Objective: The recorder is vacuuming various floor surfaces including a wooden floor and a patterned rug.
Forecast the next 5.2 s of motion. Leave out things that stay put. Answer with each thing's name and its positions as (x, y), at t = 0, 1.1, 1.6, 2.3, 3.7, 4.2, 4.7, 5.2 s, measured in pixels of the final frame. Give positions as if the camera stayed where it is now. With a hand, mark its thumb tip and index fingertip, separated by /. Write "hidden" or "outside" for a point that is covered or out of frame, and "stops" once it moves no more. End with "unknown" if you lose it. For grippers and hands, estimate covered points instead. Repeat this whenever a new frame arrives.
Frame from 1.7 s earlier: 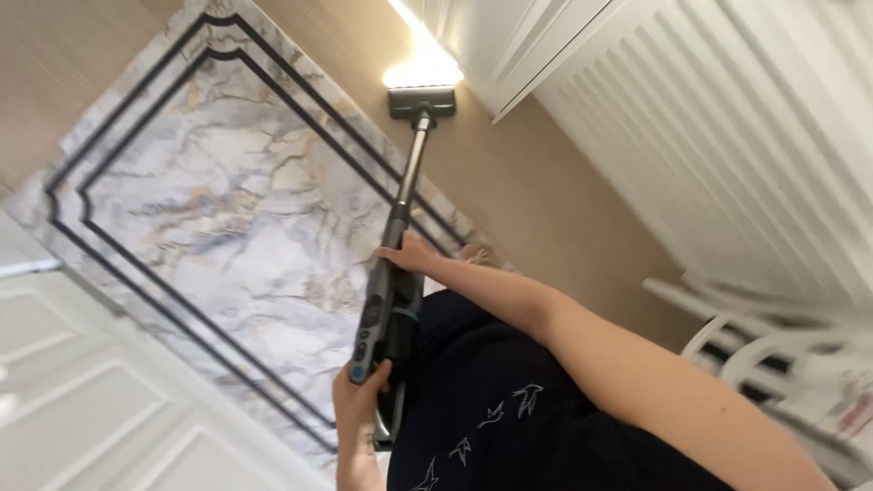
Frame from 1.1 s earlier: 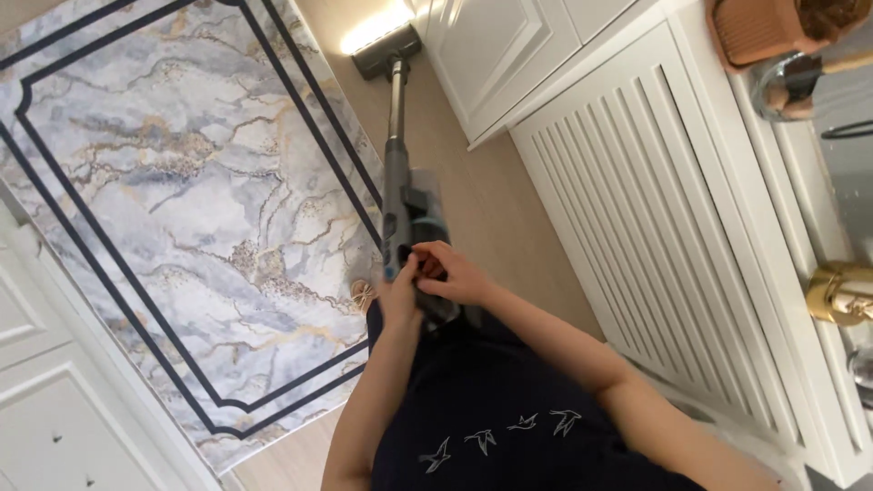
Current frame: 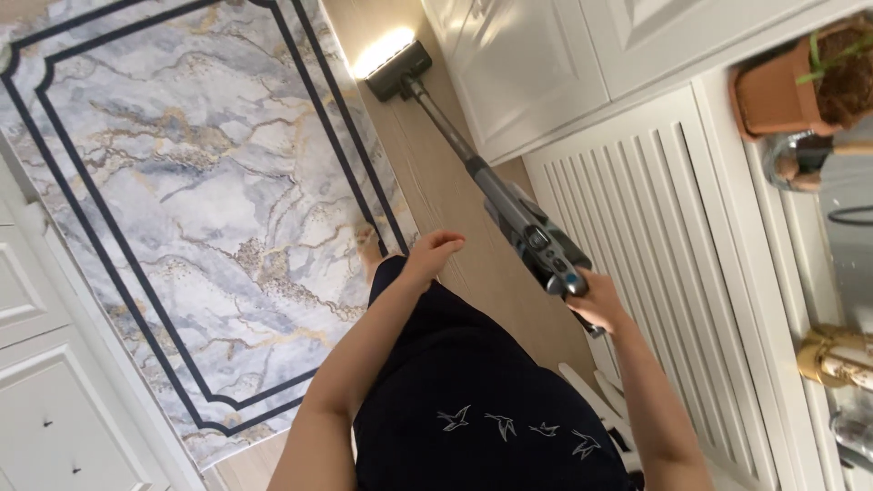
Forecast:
gray cordless stick vacuum: (511, 211) outside (386, 34) (473, 190) outside outside outside outside
left hand: (460, 242)/(462, 241) (151, 163)/(156, 163) (200, 174)/(205, 169) (361, 220)/(365, 214) outside outside outside outside
right hand: (567, 298)/(569, 288) (353, 11)/(371, 5) (415, 112)/(428, 111) (517, 279)/(521, 275) outside outside outside outside

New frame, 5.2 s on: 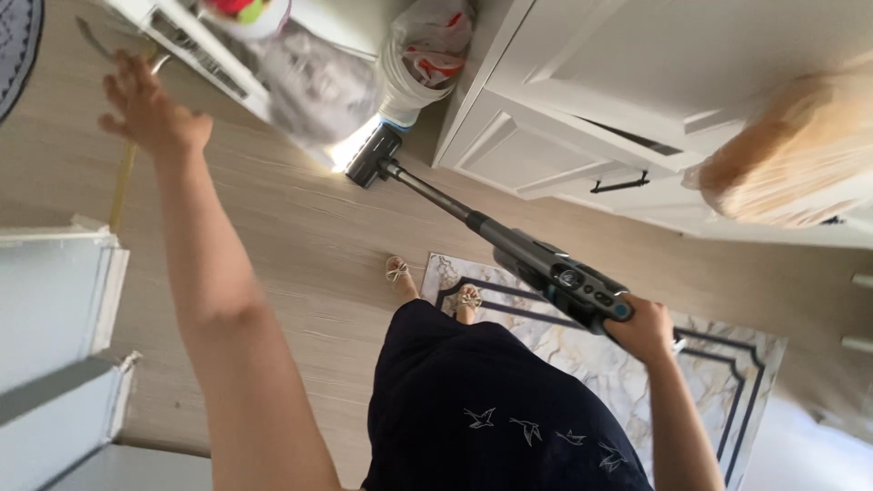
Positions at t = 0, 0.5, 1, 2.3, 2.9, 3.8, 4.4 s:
gray cordless stick vacuum: (525, 255) (447, 223) (361, 146) (287, 74) (353, 274) (379, 476) (187, 385)
white paneled door: (205, 57) (145, 129) stops
left hand: (202, 116)/(136, 60) (309, 326)/(265, 310) (262, 353)/(219, 351) (63, 257)/(26, 267) (79, 214)/(46, 194) (322, 460)/(327, 442) outside/(153, 426)
right hand: (609, 321)/(612, 306) (505, 274)/(510, 263) (424, 186)/(427, 176) (355, 100)/(357, 87) (389, 351)/(403, 334) outside (145, 436)/(155, 412)

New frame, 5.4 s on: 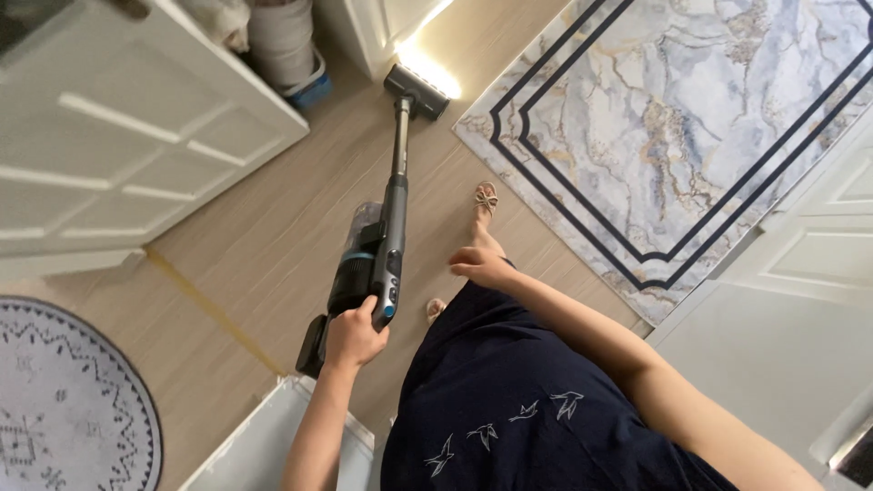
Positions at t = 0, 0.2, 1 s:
gray cordless stick vacuum: (385, 232) (415, 160) outside
left hand: (384, 322)/(376, 306) (408, 253)/(403, 238) outside
right hand: (452, 269)/(449, 263) (502, 219)/(497, 217) (669, 28)/(658, 36)

